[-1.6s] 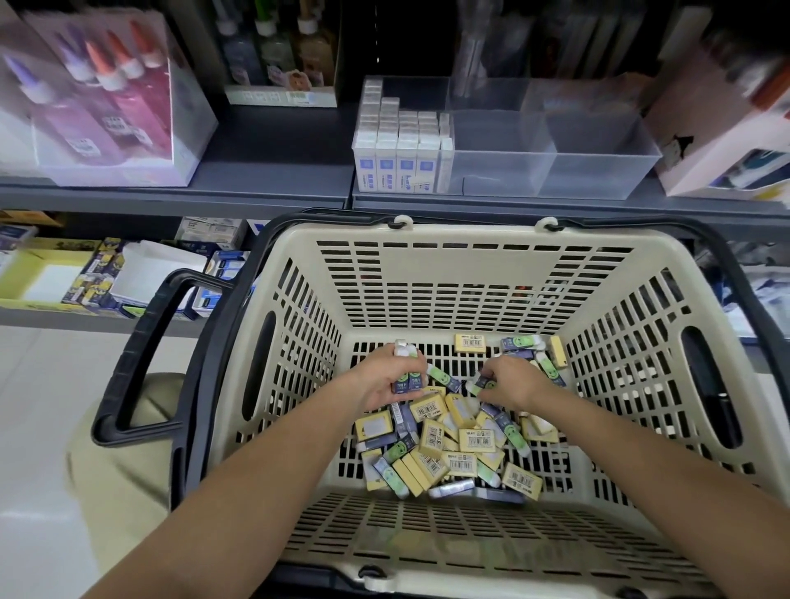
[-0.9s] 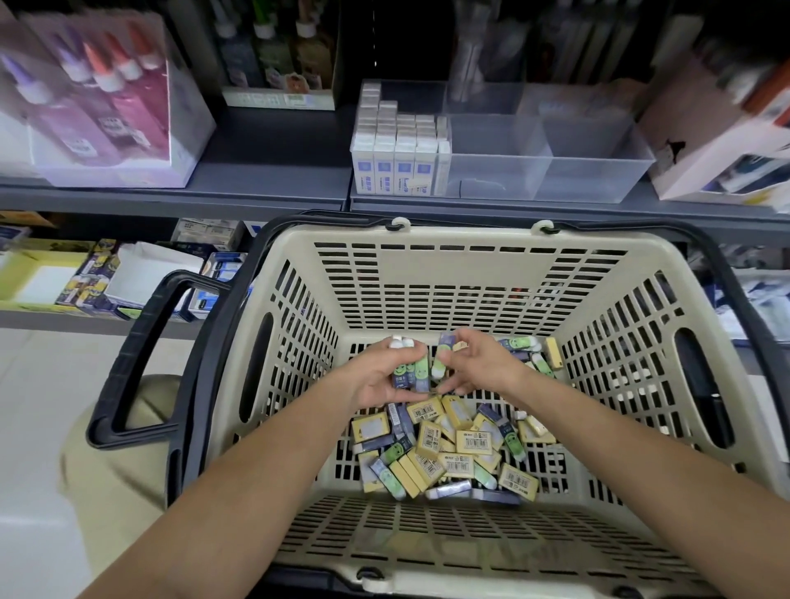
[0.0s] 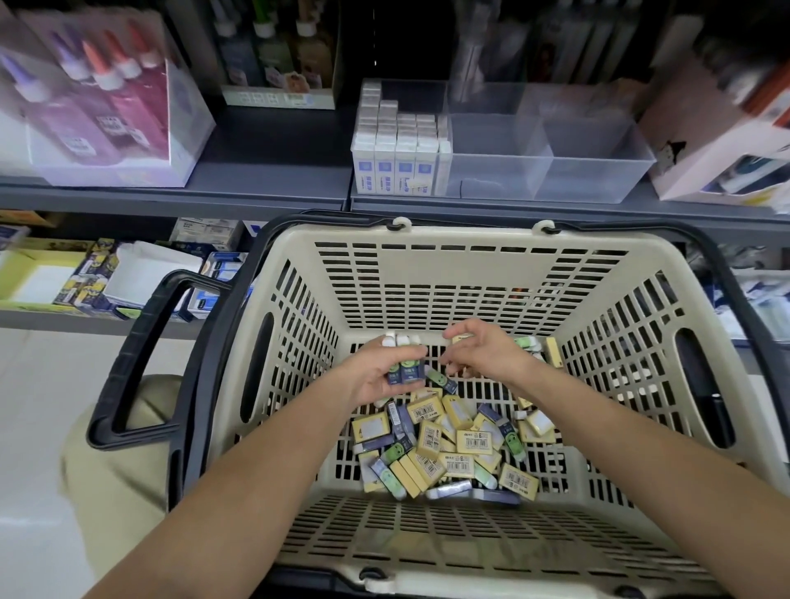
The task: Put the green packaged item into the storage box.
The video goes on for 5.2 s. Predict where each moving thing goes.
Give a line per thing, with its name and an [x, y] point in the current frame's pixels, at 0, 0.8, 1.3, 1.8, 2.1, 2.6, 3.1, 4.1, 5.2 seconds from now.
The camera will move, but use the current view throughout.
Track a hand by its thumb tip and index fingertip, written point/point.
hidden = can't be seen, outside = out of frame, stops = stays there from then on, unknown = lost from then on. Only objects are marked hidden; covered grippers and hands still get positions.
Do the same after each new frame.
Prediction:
green and navy eraser: hidden [454, 336] [481, 127] [457, 170] stops
green and navy eraser: hidden hidden hidden hidden hidden [485, 113] [458, 153] hidden hidden
green and navy eraser: hidden hidden hidden hidden hidden hidden hidden [423, 145] [466, 135]
left hand: [433, 355]/[416, 347] [441, 306]/[430, 292] [420, 162]/[404, 145] [428, 171]/[415, 151] [442, 171]/[427, 152] [434, 163]/[425, 152] [442, 170]/[430, 156] [430, 156]/[432, 146] [436, 148]/[434, 135]
right hand: [445, 358]/[441, 342] [447, 332]/[449, 321] [487, 120]/[493, 112] [467, 144]/[468, 164] [461, 136]/[453, 141] [492, 92]/[499, 84] [460, 141]/[453, 145] [493, 96]/[499, 79] [474, 118]/[471, 118]

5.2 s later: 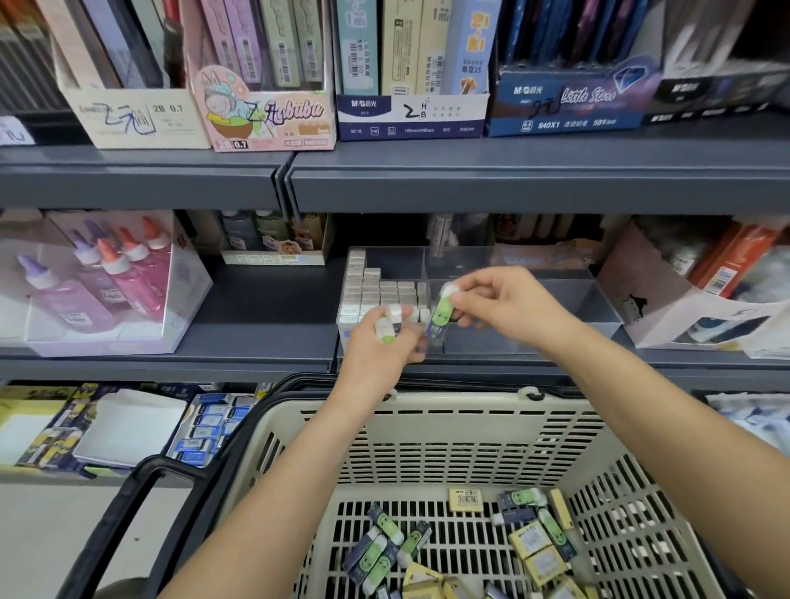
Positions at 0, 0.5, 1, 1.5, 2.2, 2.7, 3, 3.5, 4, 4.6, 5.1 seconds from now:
green and navy eraser: [442, 311] [441, 289] [437, 305] hidden hidden hidden hidden hidden hidden hidden hidden
green and navy eraser: [396, 317] [395, 330] [406, 322] [434, 322] [439, 285] [436, 297] hidden hidden hidden hidden hidden
green and navy eraser: [385, 331] [374, 342] [374, 343] [392, 340] [385, 330] [399, 330] [432, 332] [465, 294] [454, 326] [452, 332] [452, 332]
left hand: [415, 322]/[413, 310] [398, 346]/[400, 327] [405, 331]/[408, 314] [422, 327]/[434, 319] [390, 329]/[398, 331] [401, 341]/[397, 321] [432, 341]/[434, 322] [381, 358]/[383, 344] [385, 366]/[390, 354] [412, 410]/[423, 404] [377, 535]/[374, 519]
right hand: [448, 297]/[445, 297] [445, 277]/[444, 279] [447, 293]/[441, 299] [441, 305]/[435, 306] [442, 273]/[441, 274] [450, 285]/[451, 301] [434, 321]/[426, 321] [472, 280]/[470, 283] [459, 308]/[455, 322] [480, 333]/[466, 311] [427, 541]/[416, 527]

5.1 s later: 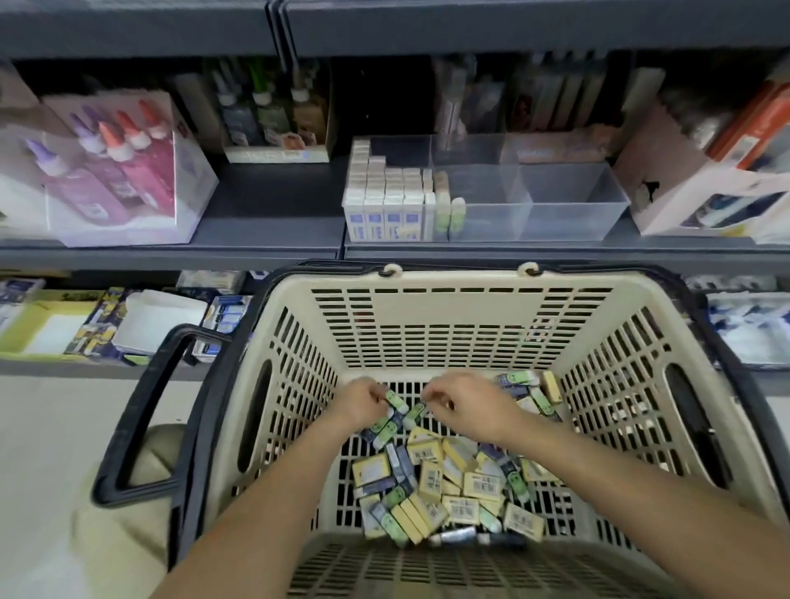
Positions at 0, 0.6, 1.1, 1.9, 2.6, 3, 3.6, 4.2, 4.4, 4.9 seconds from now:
green and navy eraser: [416, 414] [427, 420] [428, 416] [394, 395] [412, 385] [441, 345] [473, 171] [459, 201] hidden hidden
green and navy eraser: hidden hidden hidden hidden hidden hidden hidden [420, 226] [429, 225] [448, 237]
green and navy eraser: hidden hidden hidden hidden hidden hidden hidden [408, 231] [418, 232] [434, 241]
green and navy eraser: hidden hidden hidden hidden hidden hidden [381, 215] [395, 238] [403, 240] [415, 230]
left hand: [385, 406]/[382, 395] [386, 418]/[377, 404] [402, 437]/[387, 409] [388, 380]/[382, 380] [399, 377]/[390, 376] [433, 338]/[422, 334] [427, 190]/[420, 210] [419, 204]/[427, 213] [425, 214]/[439, 216] [453, 215]/[460, 219]
right hand: [429, 403]/[420, 395] [432, 425]/[440, 422] [431, 424]/[443, 424] [395, 395]/[399, 391] [426, 368]/[419, 372] [454, 335]/[449, 329] [476, 168]/[480, 163] [461, 191]/[455, 196] [463, 172]/[455, 179] [447, 208]/[439, 208]

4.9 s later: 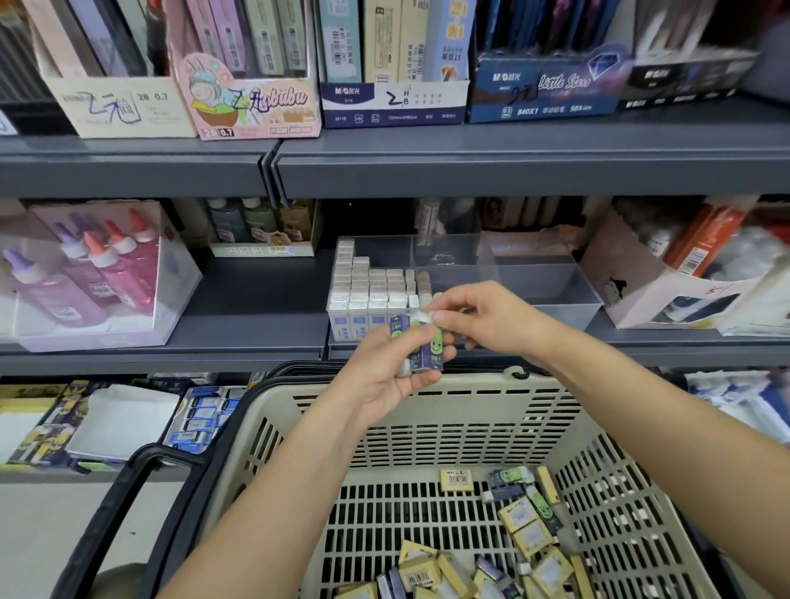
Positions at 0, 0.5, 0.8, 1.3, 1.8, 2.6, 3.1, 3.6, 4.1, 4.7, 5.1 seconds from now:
green and navy eraser: [433, 345] [456, 265] [439, 293] hidden hidden hidden hidden hidden hidden hidden hidden
green and navy eraser: [420, 350] [392, 329] [393, 332] [411, 326] [432, 331] [440, 291] hidden hidden hidden hidden hidden
green and navy eraser: hidden hidden hidden hidden [416, 327] [394, 320] [414, 318] [460, 257] [438, 280] hidden hidden
green and navy eraser: [400, 338] [367, 328] [370, 331] [383, 326] [401, 326] [378, 329] [394, 328] [385, 328] [383, 325] [396, 327] [441, 319]
left hand: [437, 325]/[444, 327] [396, 311]/[398, 316] [398, 320]/[402, 317] [416, 324]/[416, 313] [437, 325]/[433, 313] [409, 327]/[407, 312] [429, 327]/[424, 313] [404, 326]/[388, 332] [393, 325]/[406, 315] [398, 328]/[383, 306] [410, 340]/[401, 322]
right hand: [430, 315]/[423, 315] [456, 259]/[458, 255] [436, 281]/[437, 282] [443, 274]/[433, 277] [431, 309]/[432, 306] [444, 278]/[434, 279] [425, 296]/[426, 303] [464, 244]/[460, 243] [439, 264]/[436, 263] [416, 307]/[410, 296] [447, 307]/[443, 297]

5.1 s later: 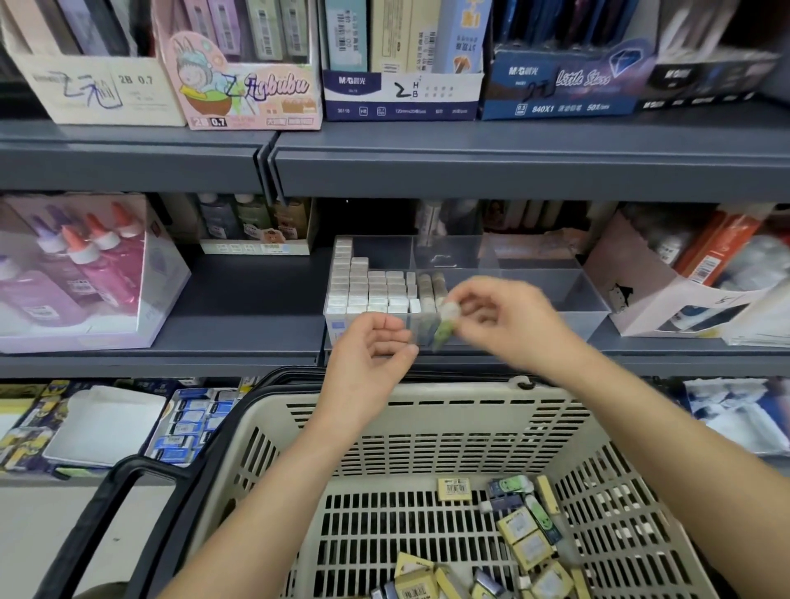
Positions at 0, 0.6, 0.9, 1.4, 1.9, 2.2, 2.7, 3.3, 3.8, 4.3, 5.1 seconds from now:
green and navy eraser: hidden hidden hidden hidden hidden hidden hidden hidden hidden [401, 529] [410, 491]
green and navy eraser: hidden hidden hidden hidden hidden hidden hidden hidden hidden [387, 535] [395, 491]
left hand: [412, 348]/[403, 328] [402, 345]/[397, 331] [407, 348]/[406, 340] [448, 498]/[444, 492] [422, 516]/[421, 525] [427, 531]/[425, 535] [434, 531]/[418, 526] [426, 547]/[428, 544] [424, 493]/[435, 501] [401, 497]/[404, 507] [433, 503]/[420, 481]
right hand: [451, 313]/[448, 304] [464, 298]/[452, 302] [489, 290]/[473, 283] [515, 478]/[507, 476] [497, 523]/[494, 487] [484, 543]/[487, 508] [467, 514]/[465, 514] [463, 560]/[469, 526] [422, 534]/[425, 538] [419, 544]/[410, 514] [426, 519]/[427, 502]

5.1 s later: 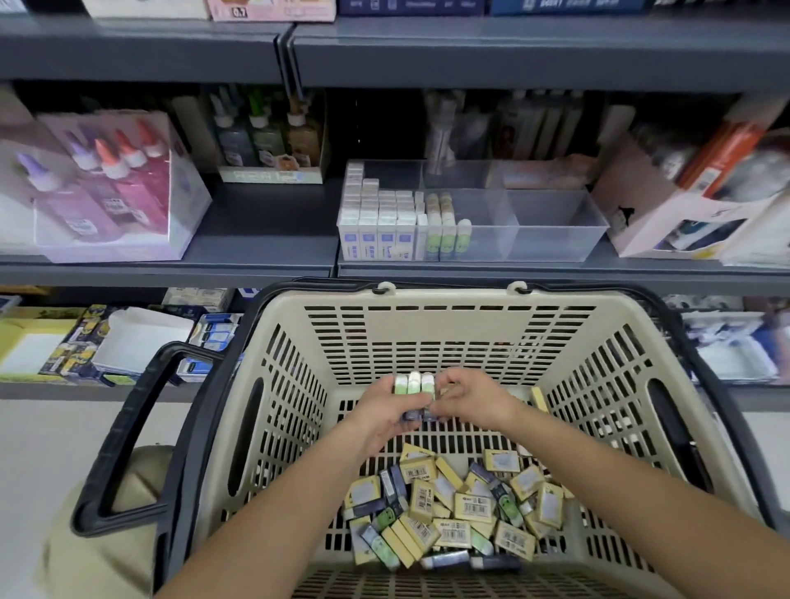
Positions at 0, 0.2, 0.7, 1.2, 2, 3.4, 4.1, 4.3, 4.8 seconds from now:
green and navy eraser: [428, 392] [443, 362] [478, 235] [464, 217] hidden hidden hidden hidden hidden
green and navy eraser: [415, 390] [428, 360] [416, 245] [407, 226] [463, 209] hidden hidden hidden hidden
green and navy eraser: [401, 390] [413, 360] [399, 249] [391, 229] [424, 215] [476, 182] [460, 211] stops
left hand: [435, 398]/[424, 384] [446, 372]/[437, 353] [427, 245]/[421, 241] [416, 227]/[410, 228] [434, 222]/[440, 215] [407, 215]/[413, 200] [364, 229]/[338, 204] [359, 232]/[335, 204] [412, 419]/[404, 404]
right hand: [428, 410]/[429, 397] [441, 377]/[433, 351] [491, 221]/[490, 216] [466, 207]/[465, 208] [468, 185]/[464, 188] [484, 171]/[480, 164] [462, 198]/[456, 200] [472, 196]/[466, 188] [430, 433]/[429, 429]

